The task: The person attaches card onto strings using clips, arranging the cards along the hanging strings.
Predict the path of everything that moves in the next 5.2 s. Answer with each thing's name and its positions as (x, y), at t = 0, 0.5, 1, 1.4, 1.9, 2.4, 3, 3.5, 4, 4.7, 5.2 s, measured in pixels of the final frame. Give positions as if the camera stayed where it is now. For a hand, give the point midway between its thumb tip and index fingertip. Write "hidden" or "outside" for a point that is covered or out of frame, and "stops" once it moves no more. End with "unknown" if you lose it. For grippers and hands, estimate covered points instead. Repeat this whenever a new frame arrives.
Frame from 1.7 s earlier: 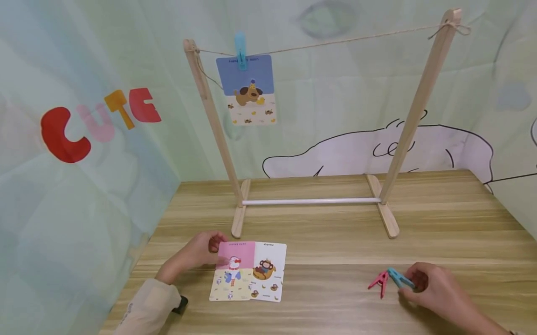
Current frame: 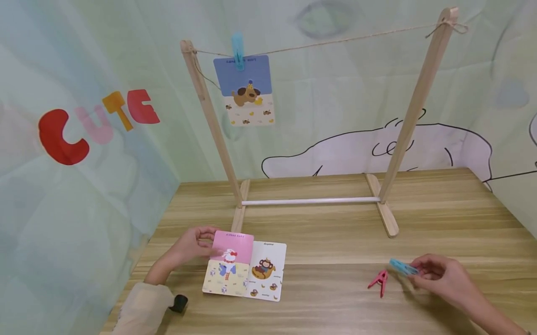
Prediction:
pink and yellow cartoon card: (228, 263) (230, 260) (234, 253) (236, 249) (240, 244) (245, 237) (252, 231) (259, 225) (263, 220) (268, 210) (271, 204)
light blue clothespin: (403, 267) (404, 266) (404, 262) (405, 260) (404, 257) (403, 252) (403, 245) (402, 238) (402, 232) (400, 219) (396, 210)
left hand: (214, 241) (213, 240) (215, 236) (218, 231) (221, 226) (225, 219) (232, 213) (238, 207) (243, 202) (248, 193) (250, 187)
right hand: (397, 271) (398, 269) (400, 265) (401, 261) (401, 256) (400, 251) (399, 243) (400, 236) (402, 230) (397, 216) (394, 208)

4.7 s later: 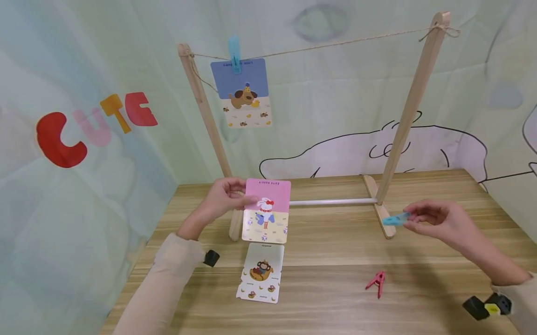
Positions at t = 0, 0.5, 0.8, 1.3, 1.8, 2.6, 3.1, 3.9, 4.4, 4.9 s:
pink and yellow cartoon card: (266, 211) (269, 205) (270, 202) (275, 195) (276, 188) (279, 178) (282, 172) (284, 161) (284, 151) (288, 144)
light blue clothespin: (396, 220) (393, 210) (391, 203) (388, 194) (386, 186) (380, 170) (376, 162) (374, 147) (369, 135) (367, 124)
left hand: (245, 195) (247, 189) (249, 186) (254, 179) (254, 173) (256, 163) (259, 157) (260, 145) (261, 137) (264, 129)
right hand: (393, 217) (390, 209) (388, 201) (386, 192) (383, 183) (376, 167) (372, 158) (371, 144) (366, 132) (364, 119)

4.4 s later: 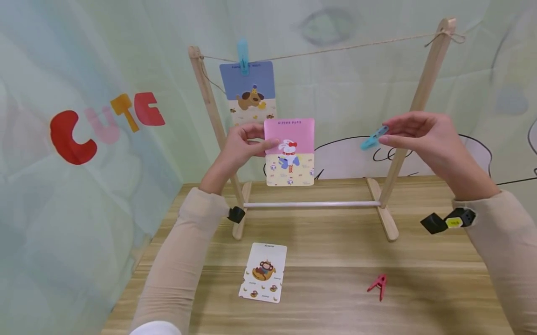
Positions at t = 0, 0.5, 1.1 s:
pink and yellow cartoon card: (289, 152) (294, 145) (302, 133)
light blue clothespin: (374, 138) (372, 127) (375, 111)
left hand: (266, 138) (270, 130) (277, 118)
right hand: (371, 135) (369, 122) (374, 104)

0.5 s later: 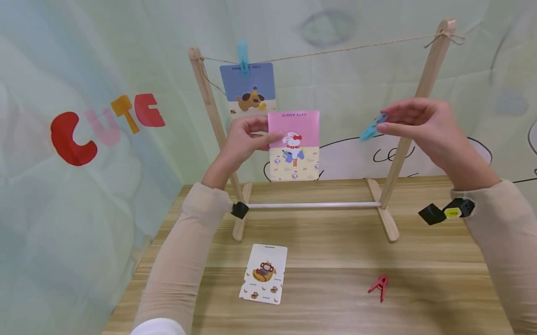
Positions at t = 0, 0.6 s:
pink and yellow cartoon card: (294, 146) (302, 134)
light blue clothespin: (373, 128) (375, 112)
left hand: (271, 131) (277, 119)
right hand: (369, 123) (374, 105)

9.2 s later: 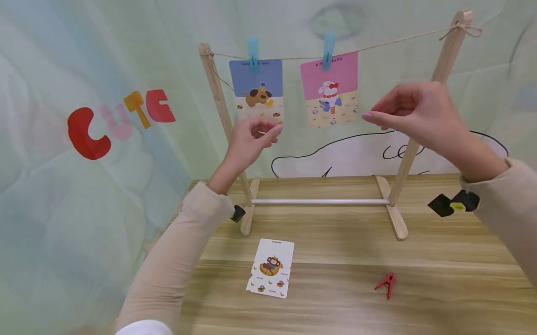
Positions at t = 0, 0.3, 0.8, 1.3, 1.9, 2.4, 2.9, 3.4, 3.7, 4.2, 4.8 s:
left hand: (271, 129) (268, 138) (261, 153) (257, 161) (257, 172) (257, 185) (259, 196) (258, 205) (258, 211) (258, 217) (258, 224)
right hand: (359, 118) (364, 131) (371, 145) (375, 157) (384, 177) (390, 195) (401, 208) (397, 228) (394, 240) (389, 256) (380, 274)

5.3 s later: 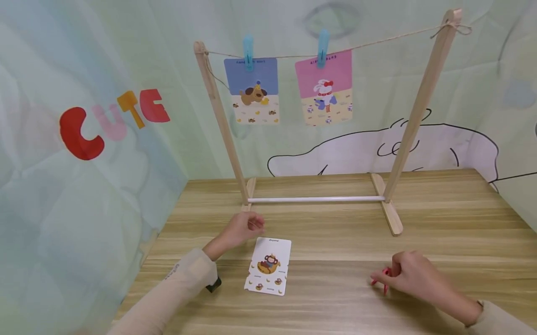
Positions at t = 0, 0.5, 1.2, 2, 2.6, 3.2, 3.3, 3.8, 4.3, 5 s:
left hand: (254, 227) (255, 230) (256, 235) (256, 239) stops

